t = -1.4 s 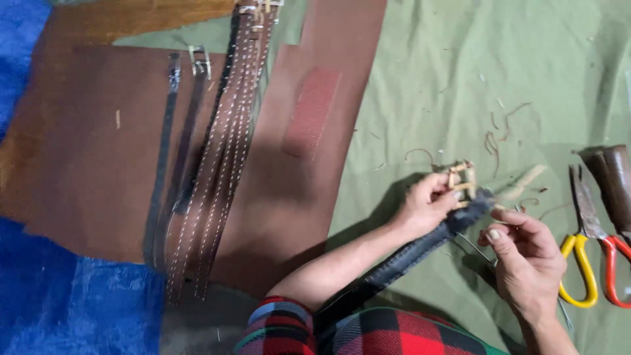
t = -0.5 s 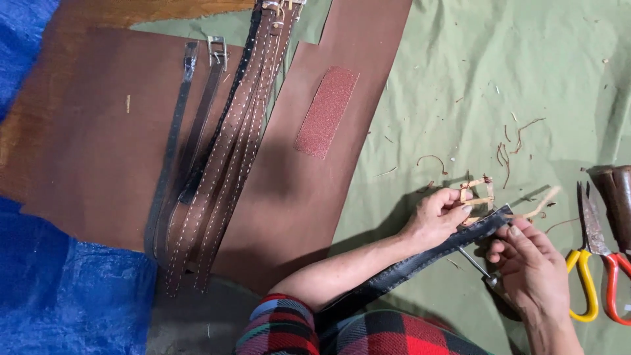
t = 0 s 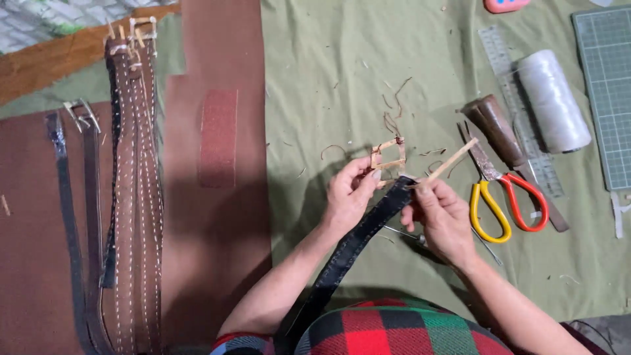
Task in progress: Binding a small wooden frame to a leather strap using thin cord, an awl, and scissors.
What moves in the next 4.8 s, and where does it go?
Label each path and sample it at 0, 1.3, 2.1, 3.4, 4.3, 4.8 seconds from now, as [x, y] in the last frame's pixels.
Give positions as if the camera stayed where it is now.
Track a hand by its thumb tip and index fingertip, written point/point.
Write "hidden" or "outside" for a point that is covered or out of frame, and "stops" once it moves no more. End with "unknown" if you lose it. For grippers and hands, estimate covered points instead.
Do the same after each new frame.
small wooden buckle frame: [389, 162] [407, 175] [407, 175] [402, 182] [400, 191] [398, 193]
black stitched leather strap: [347, 251] [352, 255] [352, 256] [350, 261] stops
short flat wooden stick piece: [465, 149] [447, 152] [446, 151] hidden [420, 179] [417, 176]
left hand: [377, 174]/[376, 159] [399, 193]/[401, 173] [393, 184]/[393, 172] [388, 193]/[392, 182] [390, 202]/[394, 193] [391, 201]/[393, 194]
right hand: [422, 185]/[413, 190] [404, 195]/[406, 207] [401, 201]/[402, 213] [428, 181]/[418, 177] [403, 198]/[397, 188] [418, 194]/[420, 185]

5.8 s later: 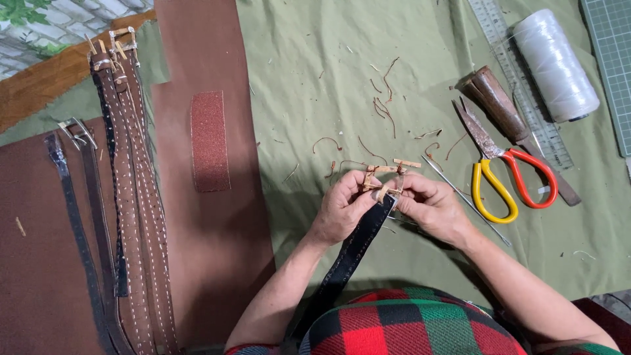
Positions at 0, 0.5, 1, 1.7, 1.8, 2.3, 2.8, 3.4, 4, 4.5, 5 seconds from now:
small wooden buckle frame: [385, 182] [383, 183] [383, 183] [387, 185] [385, 187] [386, 190] [385, 191] [373, 184] [363, 181] [377, 188] [369, 184]
left hand: [379, 193]/[381, 183] [383, 196]/[380, 187] [384, 199]/[389, 185] [385, 201]/[386, 185] [383, 197]/[385, 183] [386, 197]/[390, 183] [396, 214]/[390, 185] [387, 199]/[380, 183] [376, 190]/[369, 180] [378, 199]/[379, 185] [375, 197]/[369, 181]
right hand: [389, 202]/[385, 191] [389, 201]/[384, 193] [393, 201]/[385, 194] [395, 208]/[387, 198] [395, 211]/[388, 202] [392, 210]/[390, 205] [391, 208]/[394, 204] [393, 221]/[388, 202] [370, 208]/[368, 211] [373, 213]/[373, 227] [383, 207]/[389, 197]

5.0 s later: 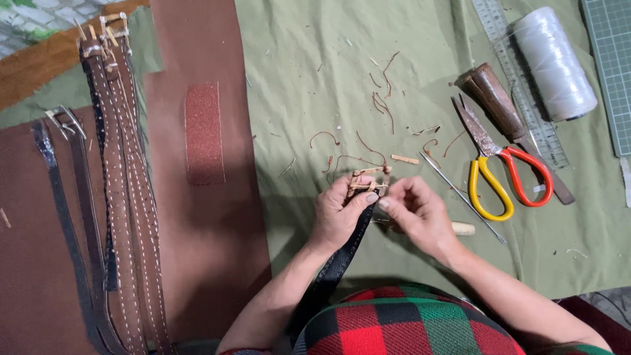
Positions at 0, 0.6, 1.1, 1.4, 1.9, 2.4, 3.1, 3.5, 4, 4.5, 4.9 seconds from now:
small wooden buckle frame: [369, 180] [377, 183] [382, 188] [380, 188] [382, 191] [378, 193] [376, 192] [376, 191] [378, 191] [381, 192] [392, 198]
black stitched leather strap: [341, 258] [339, 265] [337, 268] [335, 271] [335, 268] [333, 268] [332, 271] [332, 270] [332, 272] [330, 273] [336, 274]
left hand: [375, 194]/[369, 178] [377, 196]/[368, 176] [385, 212]/[370, 180] [373, 220]/[357, 193] [376, 216]/[371, 210] [373, 210]/[365, 208] [372, 211]/[361, 215] [372, 210]/[362, 215] [375, 220]/[367, 213] [377, 221]/[371, 213] [380, 232]/[366, 203]
right hand: [382, 204]/[388, 194] [384, 200]/[386, 189] [371, 192]/[371, 184] [375, 198]/[375, 189] [375, 199]/[375, 193] [368, 195]/[365, 190] [374, 202]/[373, 200] [378, 198]/[376, 198] [373, 194]/[372, 196] [374, 197]/[373, 197] [397, 203]/[390, 197]

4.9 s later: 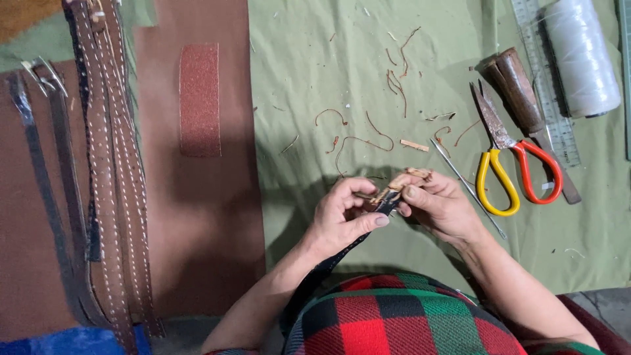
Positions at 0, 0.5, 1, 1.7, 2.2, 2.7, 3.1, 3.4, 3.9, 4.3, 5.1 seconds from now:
small wooden buckle frame: [399, 184] [401, 192] [404, 192] [400, 184] [401, 183] [392, 182] [386, 182] [385, 180] [383, 178] [379, 176] [374, 182]
black stitched leather strap: [335, 258] [390, 222] [373, 246] [380, 210] [383, 209] [367, 229] [361, 228] [359, 230] [354, 236] [350, 241] [342, 248]
left hand: [384, 219]/[372, 188] [380, 236]/[364, 214] [374, 222]/[368, 207] [379, 222]/[365, 204] [380, 220]/[371, 206] [371, 200]/[369, 190] [360, 194]/[359, 187] [357, 192]/[355, 189] [357, 191]/[353, 191] [357, 193]/[350, 195] [353, 198]/[345, 198]
right hand: [404, 190]/[398, 183] [412, 195]/[406, 190] [409, 194]/[402, 189] [407, 194]/[401, 185] [405, 194]/[397, 182] [393, 200]/[390, 171] [383, 199]/[393, 191] [380, 206]/[389, 203] [382, 203]/[392, 200] [382, 204]/[385, 199] [385, 215]/[384, 199]

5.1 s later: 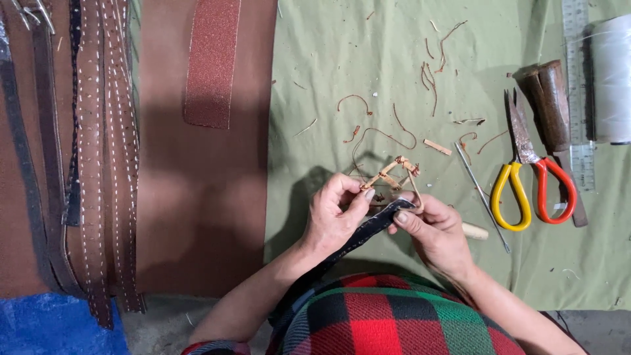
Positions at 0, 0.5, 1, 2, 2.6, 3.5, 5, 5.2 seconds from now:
small wooden buckle frame: [393, 179] [389, 182] [391, 180] [392, 185] [396, 190] [404, 192] [389, 176] [393, 176]
left hand: [369, 194]/[359, 193] [366, 200]/[357, 196] [371, 199]/[368, 196] [382, 194]/[384, 181] [372, 201]/[382, 183] [380, 207]/[390, 189] [367, 186]/[366, 180] [371, 189]/[366, 181]
right hand: [398, 216]/[399, 198] [396, 215]/[398, 197] [392, 205]/[403, 194] [405, 201]/[408, 179] [401, 207]/[409, 190] [399, 204]/[402, 193] [386, 199]/[389, 194] [386, 196]/[389, 183]

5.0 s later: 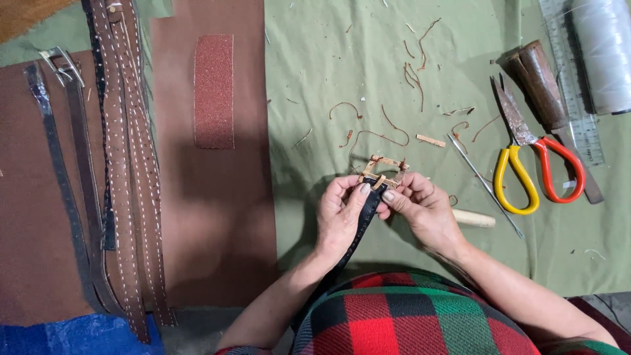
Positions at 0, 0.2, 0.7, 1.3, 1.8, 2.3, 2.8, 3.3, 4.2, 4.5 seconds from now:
small wooden buckle frame: [383, 173] [386, 172] [390, 177] [396, 178] [393, 178] [385, 171] [390, 177] [390, 176] [391, 180] [391, 181]
black stitched leather strap: [356, 235] [359, 235] [361, 241] [351, 245] [350, 245] [354, 242] [371, 228] [372, 228] [349, 246] [349, 250]
left hand: [363, 185]/[362, 179] [367, 187]/[362, 181] [379, 197]/[369, 186] [376, 193]/[372, 185] [383, 197]/[378, 188] [377, 190]/[371, 192] [383, 195]/[377, 197] [381, 195]/[376, 194] [363, 206]/[366, 202] [365, 208]/[365, 204]
right hand: [382, 195]/[385, 190] [381, 191]/[383, 180] [386, 181]/[384, 174] [389, 185]/[389, 181] [387, 184]/[388, 180] [397, 181]/[391, 181] [390, 180]/[388, 180] [385, 183]/[386, 186] stops

